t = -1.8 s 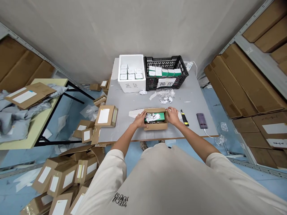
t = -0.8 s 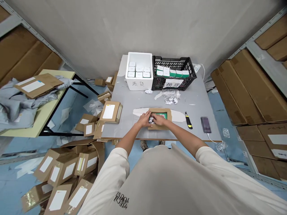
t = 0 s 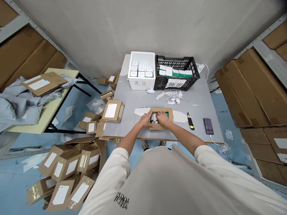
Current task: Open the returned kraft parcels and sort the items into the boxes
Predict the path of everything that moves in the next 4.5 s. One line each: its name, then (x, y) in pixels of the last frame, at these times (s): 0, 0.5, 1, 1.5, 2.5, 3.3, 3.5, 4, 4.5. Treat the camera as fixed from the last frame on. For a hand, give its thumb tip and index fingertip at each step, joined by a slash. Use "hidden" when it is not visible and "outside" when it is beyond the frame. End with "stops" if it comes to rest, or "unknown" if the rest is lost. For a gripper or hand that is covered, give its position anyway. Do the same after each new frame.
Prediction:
open kraft cardboard box: (161, 119) (161, 119) (161, 118) (162, 119) (160, 119) (162, 119) (161, 117) (157, 110) (143, 102)
green and white product carton: (160, 117) (159, 118) (158, 118) (160, 113) (185, 118) stops
left hand: (153, 128)/(153, 110) (153, 128)/(152, 110) (153, 127)/(152, 110) (154, 127)/(153, 108) (154, 125)/(155, 113) (156, 133)/(157, 117) (156, 128)/(155, 116) (148, 114)/(149, 111) (136, 111)/(136, 105)
right hand: (158, 119)/(156, 116) (157, 121)/(156, 116) (160, 121)/(156, 114) (164, 118)/(163, 109) (184, 116)/(190, 114) (174, 119)/(172, 116) (172, 122)/(171, 116) (166, 118)/(166, 112) (151, 110)/(150, 103)

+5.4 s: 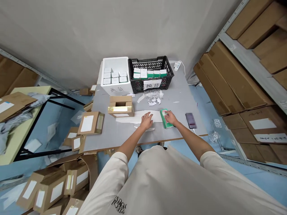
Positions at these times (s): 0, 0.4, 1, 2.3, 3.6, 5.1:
green and white product carton: (166, 118) (167, 118) (167, 113) (161, 111) (163, 111) (161, 112)
left hand: (151, 121)/(153, 115) (166, 124)/(165, 120) (165, 116)/(162, 109) (160, 115)/(158, 107) (161, 115)/(164, 108) (160, 115)/(159, 105)
right hand: (166, 116)/(164, 113) (172, 120)/(172, 119) (171, 109)/(170, 108) (165, 112)/(162, 107) (167, 108)/(163, 104) (162, 111)/(162, 106)

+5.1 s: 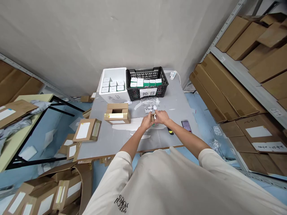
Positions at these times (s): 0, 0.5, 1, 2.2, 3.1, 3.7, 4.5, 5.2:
cream white bottle: (155, 117) (158, 110) (152, 109) (152, 109) (152, 108) (152, 108) (150, 108) (153, 110)
left hand: (154, 123)/(153, 112) (157, 122)/(154, 111) (154, 116)/(150, 112) (153, 113)/(149, 107) (151, 111)/(150, 107) (151, 111)/(149, 107) (148, 108)/(150, 110) (155, 116)/(151, 108)
right hand: (156, 118)/(157, 113) (160, 107)/(160, 101) (157, 107)/(156, 102) (154, 112)/(153, 109) (154, 112)/(154, 107) (154, 110)/(155, 108) (154, 109)/(153, 106) (154, 109)/(155, 100)

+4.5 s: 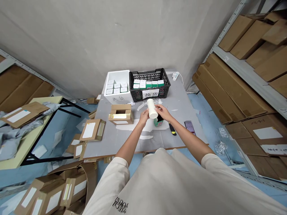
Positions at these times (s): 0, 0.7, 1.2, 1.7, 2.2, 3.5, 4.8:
cream white bottle: (152, 109) (154, 110) (161, 110) (164, 106) (162, 107) (160, 117) (161, 120)
left hand: (150, 108)/(152, 111) (157, 116)/(153, 108) (162, 116)/(160, 107) (157, 120)/(158, 116) (155, 122)/(156, 119) (154, 122)/(156, 121) (154, 120)/(154, 118)
right hand: (155, 109)/(155, 106) (156, 109)/(156, 100) (161, 109)/(161, 97) (167, 105)/(169, 95) (163, 107)/(166, 97) (161, 120)/(160, 112) (166, 117)/(166, 114)

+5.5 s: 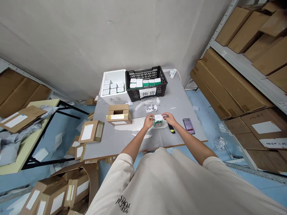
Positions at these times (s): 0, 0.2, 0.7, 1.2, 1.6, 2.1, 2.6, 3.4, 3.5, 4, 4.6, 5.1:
green and white product carton: (158, 121) (158, 121) (158, 120) (158, 120) (158, 120) (158, 120) (158, 119) (119, 92) (114, 89) (106, 76) (111, 83) (113, 82)
left hand: (153, 119)/(154, 116) (156, 119)/(155, 117) (156, 122)/(156, 118) (156, 122)/(156, 117) (156, 122)/(156, 118) (156, 124)/(157, 118) (155, 124)/(156, 117) (114, 101)/(112, 93) (109, 98)/(106, 89) (106, 88)/(103, 80) (111, 94)/(111, 89) (108, 97)/(109, 93)
right hand: (164, 118)/(162, 116) (164, 118)/(162, 116) (162, 121)/(162, 119) (163, 121)/(160, 119) (162, 123)/(161, 120) (160, 124)/(160, 121) (159, 123)/(159, 119) (118, 96)/(118, 90) (113, 93)/(113, 87) (105, 79)/(104, 73) (110, 84)/(111, 81) (112, 89)/(113, 88)

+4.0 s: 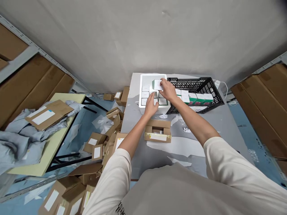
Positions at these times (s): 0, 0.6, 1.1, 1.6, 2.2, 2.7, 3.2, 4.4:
open kraft cardboard box: (158, 131) (158, 131) (158, 131) (159, 131) (164, 136) (128, 140) (87, 157) (95, 139)
green and white product carton: (158, 85) (153, 90) stops
sealed kraft parcel with white label: (120, 143) (120, 143) (120, 143) (120, 143) (120, 143) (120, 143) (120, 143) (140, 146)
left hand: (158, 102)/(156, 92) (155, 106)/(155, 99) (154, 112)/(155, 106) (150, 134)/(148, 126) (157, 154)/(155, 146) (117, 167)/(113, 162) (77, 184)/(69, 180) (131, 162)/(126, 151)
right hand: (159, 91)/(159, 84) (153, 92)/(153, 89) (158, 101)/(157, 98) (173, 128)/(173, 123) (180, 148)/(178, 142) (146, 151)/(144, 147) (101, 159)/(98, 155) (147, 151)/(149, 146)

